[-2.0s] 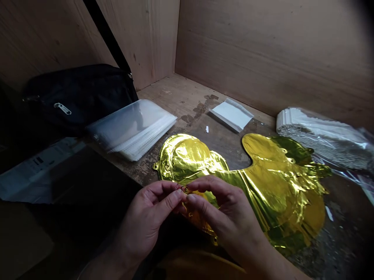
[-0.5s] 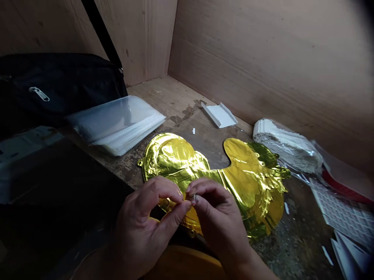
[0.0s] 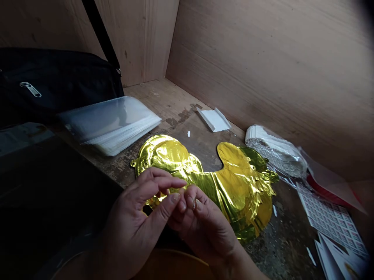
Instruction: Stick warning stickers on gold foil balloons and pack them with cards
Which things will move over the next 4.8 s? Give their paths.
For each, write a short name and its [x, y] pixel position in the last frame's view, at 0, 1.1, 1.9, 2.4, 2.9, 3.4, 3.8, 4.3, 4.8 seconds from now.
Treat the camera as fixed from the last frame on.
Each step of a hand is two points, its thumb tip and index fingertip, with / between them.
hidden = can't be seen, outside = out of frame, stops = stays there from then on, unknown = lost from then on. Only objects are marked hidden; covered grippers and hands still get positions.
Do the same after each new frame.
left hand: [175, 196]/[186, 188] [186, 207]/[185, 207] [195, 211]/[193, 210] [196, 206]/[193, 210] [190, 199]/[183, 207] [188, 199]/[181, 205] [189, 200]/[181, 207] [189, 201]/[183, 209] [193, 204]/[185, 207]
right hand: [197, 208]/[193, 207] [201, 211]/[197, 208] [199, 205]/[198, 215] [199, 207]/[199, 216] [203, 210]/[200, 208] [201, 209]/[197, 206] [197, 207]/[192, 206] [203, 207]/[198, 207] [197, 207]/[190, 208]

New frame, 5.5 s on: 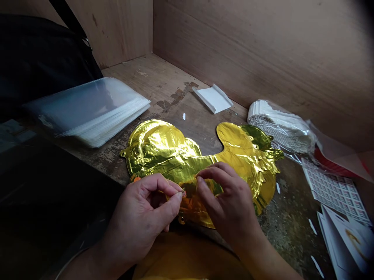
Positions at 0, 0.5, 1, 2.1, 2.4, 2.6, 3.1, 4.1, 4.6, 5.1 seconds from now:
left hand: [183, 195]/[177, 201] [180, 197]/[180, 204] [179, 202]/[183, 208] [179, 199]/[181, 209] [177, 201]/[180, 207] [177, 200]/[179, 208] [177, 195]/[177, 201] [179, 200]/[177, 208] [177, 190]/[180, 189] [182, 191]/[179, 194]
right hand: [199, 183]/[195, 187] [192, 193]/[184, 196] [190, 193]/[184, 198] [191, 195]/[183, 198] [189, 195]/[182, 202] [189, 194]/[184, 200] [194, 194]/[187, 194] [188, 202]/[185, 206] [196, 189]/[197, 199] [201, 183]/[197, 186]

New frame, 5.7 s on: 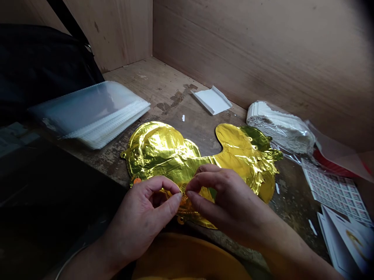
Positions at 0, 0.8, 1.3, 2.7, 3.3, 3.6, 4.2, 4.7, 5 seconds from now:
small shiny gold trinket: [183, 196] [185, 196] [183, 185] [187, 188] [190, 192] stops
left hand: [182, 195]/[178, 199] [186, 193]/[181, 198] [180, 182]/[179, 194] [184, 186]/[186, 194] [192, 192]/[191, 190] [190, 192]/[191, 194] [190, 192]/[188, 193] [186, 194]/[189, 193] [188, 195]/[191, 196]
right hand: [191, 195]/[187, 203] [192, 196]/[191, 202] [188, 188]/[184, 194] [191, 185]/[193, 194] [194, 193]/[195, 200] [194, 195]/[196, 203] [198, 197]/[192, 194] [195, 195]/[188, 192] [193, 195]/[189, 197]

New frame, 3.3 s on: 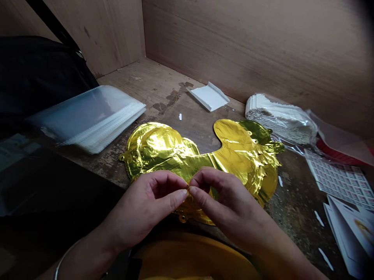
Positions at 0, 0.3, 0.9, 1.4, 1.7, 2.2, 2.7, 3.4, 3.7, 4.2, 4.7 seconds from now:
small shiny gold trinket: [188, 191] [187, 191] [186, 188] [186, 187] [187, 189] [188, 193] [187, 191] [188, 192] [187, 192] [190, 214] outside
left hand: [189, 190]/[189, 189] [188, 191]/[190, 192] [188, 190]/[187, 191] [185, 193]/[188, 191] [187, 193]/[190, 194] [188, 190]/[188, 193] [187, 188]/[187, 192] [187, 191]/[189, 193] [188, 193]/[187, 197] [192, 217]/[192, 208] outside/[212, 273]
right hand: [191, 191]/[193, 198] [192, 193]/[195, 200] [196, 195]/[190, 193] [193, 193]/[187, 191] [191, 193]/[188, 195] [205, 178]/[201, 180] [197, 191]/[193, 194] [192, 192]/[192, 202] [196, 188]/[196, 197] [197, 206]/[185, 198] outside

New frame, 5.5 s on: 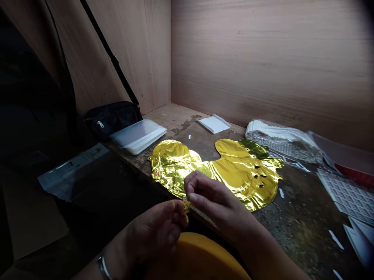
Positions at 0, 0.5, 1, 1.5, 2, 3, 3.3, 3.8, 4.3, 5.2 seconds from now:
small shiny gold trinket: [186, 206] [177, 203] [171, 194] [169, 190] [168, 184] [162, 172] stops
left hand: [175, 202]/[183, 215] [175, 204]/[173, 211] [168, 192]/[169, 197] [168, 188]/[169, 194] [164, 182]/[164, 183] [157, 179]/[162, 175] [157, 178]/[161, 175] [157, 179]/[161, 175] [157, 179]/[160, 175] [156, 179]/[160, 180]
right hand: [188, 198]/[192, 205] [182, 196]/[181, 201] [180, 193]/[181, 194] [174, 189]/[175, 192] [174, 183]/[176, 188] [165, 168]/[168, 172] [165, 167]/[168, 173] [165, 171]/[168, 175] [167, 173]/[167, 177] [168, 173]/[168, 177]

